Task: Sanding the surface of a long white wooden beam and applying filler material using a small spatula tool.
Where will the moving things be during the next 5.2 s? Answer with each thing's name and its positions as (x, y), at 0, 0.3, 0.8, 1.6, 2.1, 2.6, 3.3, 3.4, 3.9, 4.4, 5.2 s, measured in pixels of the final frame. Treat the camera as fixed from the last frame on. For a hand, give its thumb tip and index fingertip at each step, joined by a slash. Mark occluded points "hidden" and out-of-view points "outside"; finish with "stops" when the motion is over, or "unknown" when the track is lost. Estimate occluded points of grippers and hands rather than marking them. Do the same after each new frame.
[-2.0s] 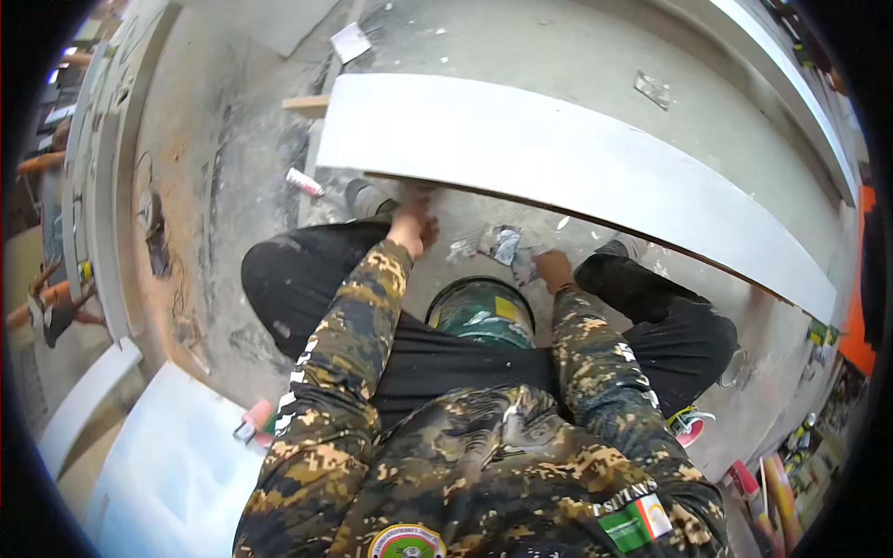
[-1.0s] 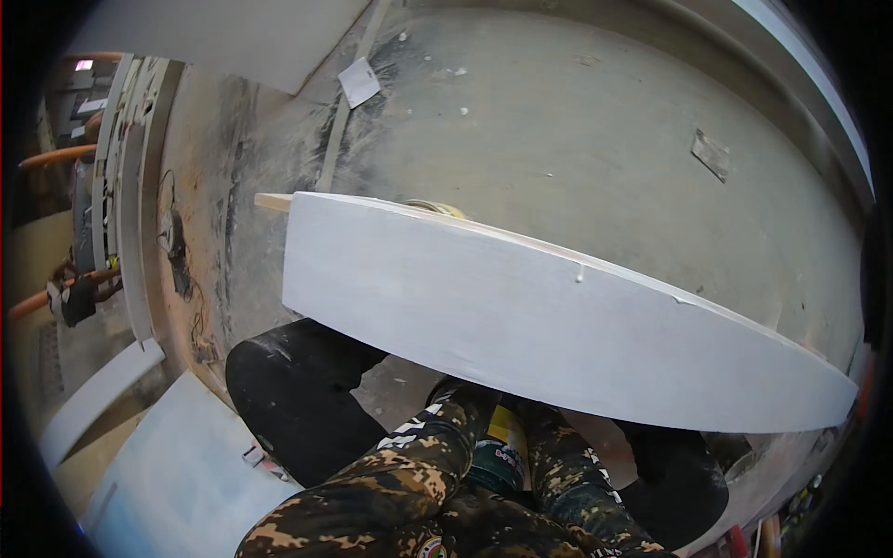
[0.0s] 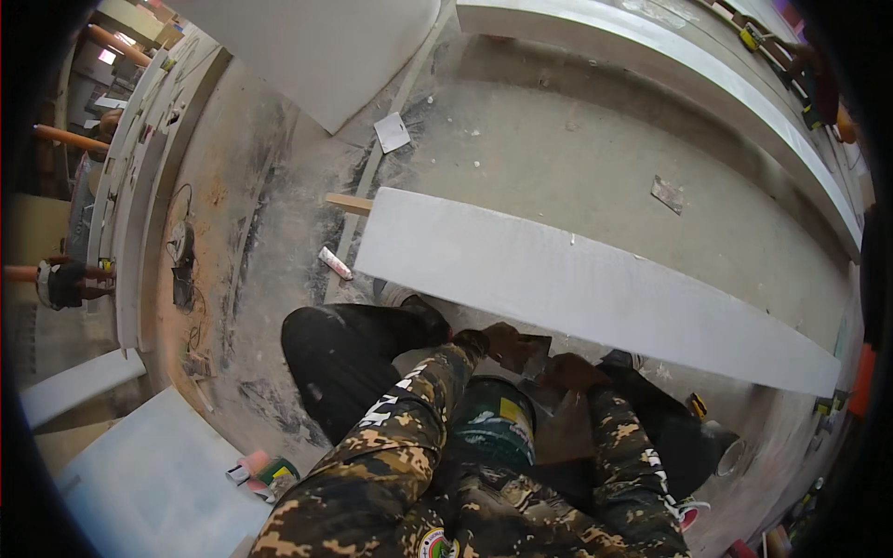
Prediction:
metal putty scraper blade: (534, 354) (472, 358) (391, 259) (396, 232) (405, 228) (406, 221) (387, 216) (379, 219) (408, 228) (457, 348) (469, 334)
metal putty scraper blade: (547, 389) (579, 386) (730, 308) (704, 275) (635, 240) (591, 229) (458, 278) (463, 326) (565, 336) (533, 357) (533, 355)
left hand: (516, 359)/(523, 341) (475, 368)/(469, 342) (374, 245)/(388, 231) (372, 218)/(385, 210) (379, 212)/(390, 203) (378, 207)/(389, 198) (355, 205)/(367, 194) (347, 206)/(360, 195) (390, 217)/(395, 206) (456, 331)/(486, 275) (454, 337)/(489, 287)
right hand: (538, 380)/(548, 373) (584, 384)/(596, 369) (738, 302)/(754, 314) (706, 263)/(730, 263) (639, 230)/(669, 222) (592, 218)/(627, 204) (463, 274)/(489, 240) (464, 316)/(478, 276) (571, 325)/(592, 313) (540, 344)/(562, 327) (540, 347)/(559, 329)

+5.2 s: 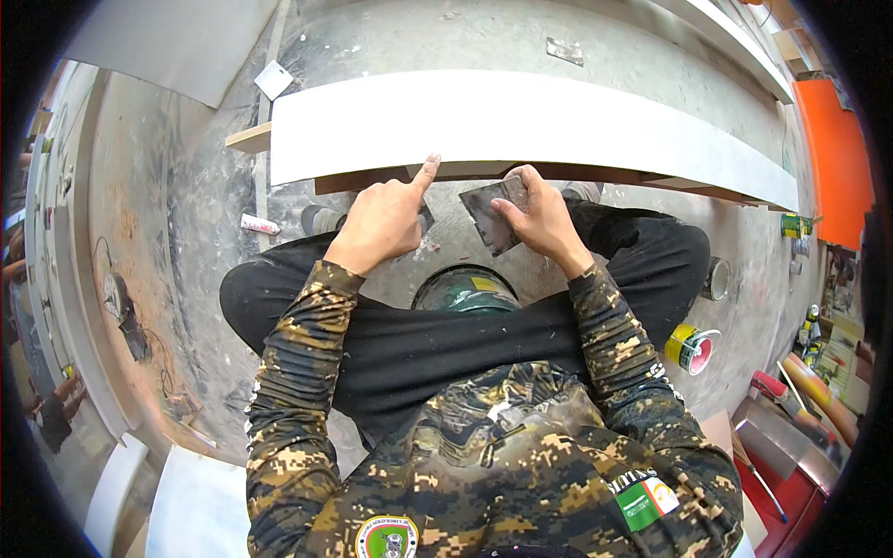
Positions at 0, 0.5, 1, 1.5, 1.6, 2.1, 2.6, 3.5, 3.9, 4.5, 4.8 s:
metal putty scraper blade: (423, 216) (433, 213) (436, 221) (429, 223) (433, 230) (427, 219) (427, 215) (435, 222) (434, 220) (445, 239) (454, 241)
metal putty scraper blade: (495, 215) (497, 225) (476, 269) (461, 244) (461, 237) (495, 232) (510, 222) (470, 249) (472, 238) (464, 265) (469, 264)
left hand: (408, 221)/(427, 159) (428, 214)/(407, 197) (426, 221)/(400, 207) (423, 225)/(399, 208) (425, 228)/(403, 210) (417, 219)/(400, 203) (418, 214)/(397, 201) (424, 217)/(406, 201) (424, 212)/(406, 194) (435, 210)/(439, 223) (458, 228)/(452, 239)
right hand: (499, 203)/(512, 181) (505, 217)/(506, 209) (482, 260)/(479, 241) (487, 274)/(464, 247) (489, 265)/(470, 238) (509, 220)/(509, 212) (524, 214)/(523, 209) (483, 254)/(488, 243) (490, 250)/(486, 241) (473, 241)/(474, 227) (473, 238)/(473, 224)

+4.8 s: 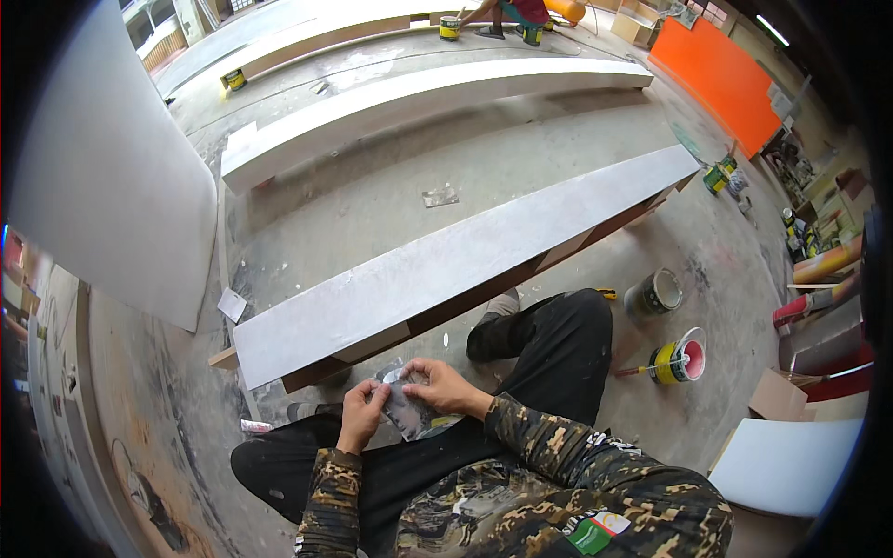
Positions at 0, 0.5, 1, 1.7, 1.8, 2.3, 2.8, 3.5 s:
metal putty scraper blade: (410, 409) (414, 381) (429, 350) (484, 288) (486, 287) (484, 289) stops
right hand: (403, 389)/(402, 378) (416, 366)/(418, 359) (440, 339)/(443, 315) (492, 275)/(500, 259) (493, 275)/(502, 259) (490, 277)/(501, 259) stops

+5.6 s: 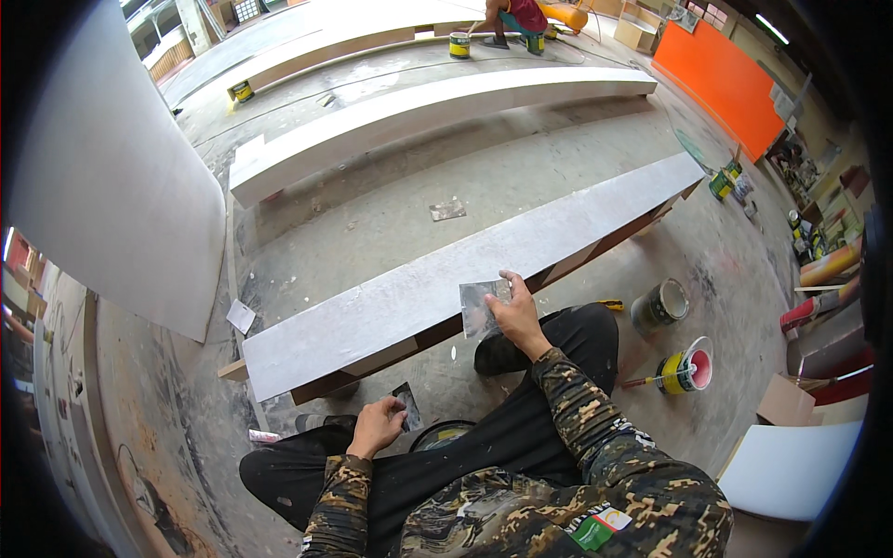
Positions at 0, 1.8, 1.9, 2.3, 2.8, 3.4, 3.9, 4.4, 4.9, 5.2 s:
metal putty scraper blade: hidden (404, 413) (405, 414) (406, 411) (413, 411) (425, 405) hidden hidden hidden hidden
metal putty scraper blade: (484, 308) (530, 260) (530, 261) (546, 247) (518, 233) (319, 325) (507, 257) (280, 333) (458, 283) (322, 301)
right hand: (488, 296)/(502, 273) (533, 254)/(544, 233) (533, 254)/(544, 232) (540, 239)/(555, 224) (505, 232)/(528, 210) (321, 337)/(323, 304) (492, 255)/(518, 232) (274, 335)/(283, 306) (441, 282)/(468, 258) (308, 301)/(324, 273)

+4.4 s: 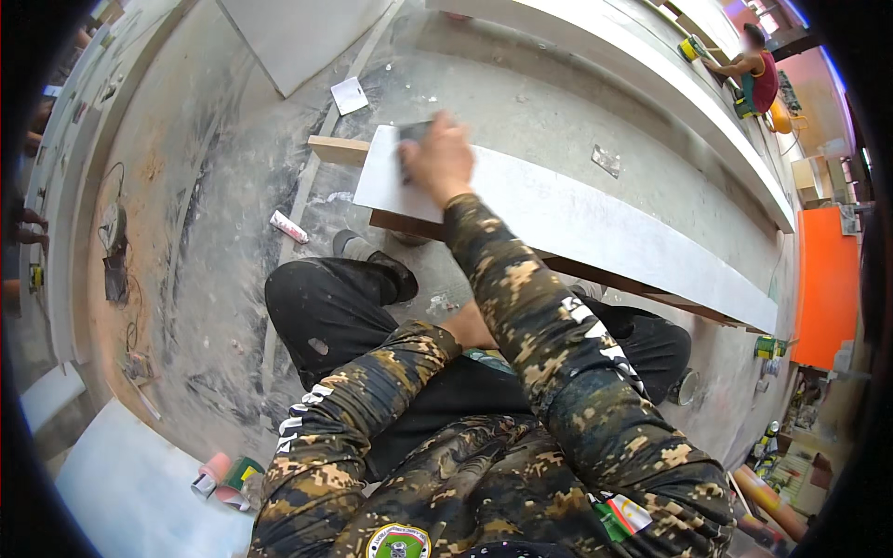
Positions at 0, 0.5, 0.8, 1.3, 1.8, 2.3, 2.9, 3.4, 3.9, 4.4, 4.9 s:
metal putty scraper blade: hidden hidden hidden hidden (500, 319) (469, 319) (449, 305) (435, 306) (430, 304) (422, 304) (423, 298)
metal putty scraper blade: (414, 148) (606, 240) (480, 151) (551, 225) (561, 220) (512, 203) (614, 223) (665, 236) hidden hidden hidden
left hand: (520, 337)/(530, 311) (505, 341)/(505, 335) (502, 336)/(500, 333) (491, 335)/(491, 328) (491, 332)/(489, 327) (467, 324)/(464, 317) (447, 310)/(445, 303) (435, 312)/(428, 306) (423, 311)/(423, 304) (417, 307)/(415, 301) (421, 304)/(415, 299)
right hand: (407, 145)/(439, 125) (598, 227)/(628, 228) (468, 141)/(503, 129) (542, 229)/(564, 202) (558, 211)/(587, 201) (502, 216)/(529, 188) (642, 250)/(644, 248) (662, 241)/(668, 230) (727, 285)/(727, 280) (671, 272)/(677, 261) (653, 257)/(662, 246)

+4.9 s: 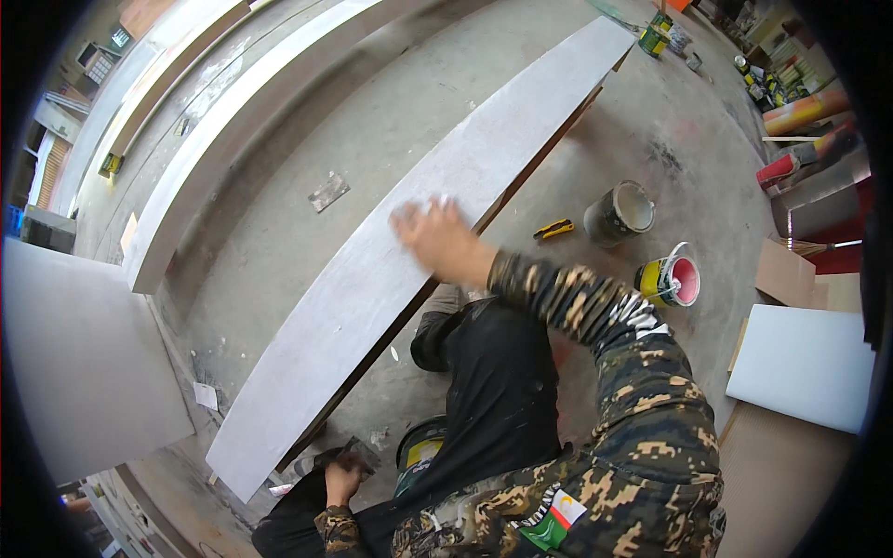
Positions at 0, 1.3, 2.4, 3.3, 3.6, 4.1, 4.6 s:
metal putty scraper blade: (359, 453) (357, 459) (356, 452) (375, 438) (383, 437) stops
left hand: (359, 461)/(357, 458) (357, 466)/(353, 460) (353, 460)/(351, 456) (378, 442)/(373, 435) (387, 441)/(382, 433) stops
right hand: (417, 229)/(409, 210) (547, 111)/(536, 102) (465, 162)/(467, 144) (327, 388)/(312, 367) (363, 315)/(364, 299) (388, 283)/(386, 260) (347, 338)/(342, 315)

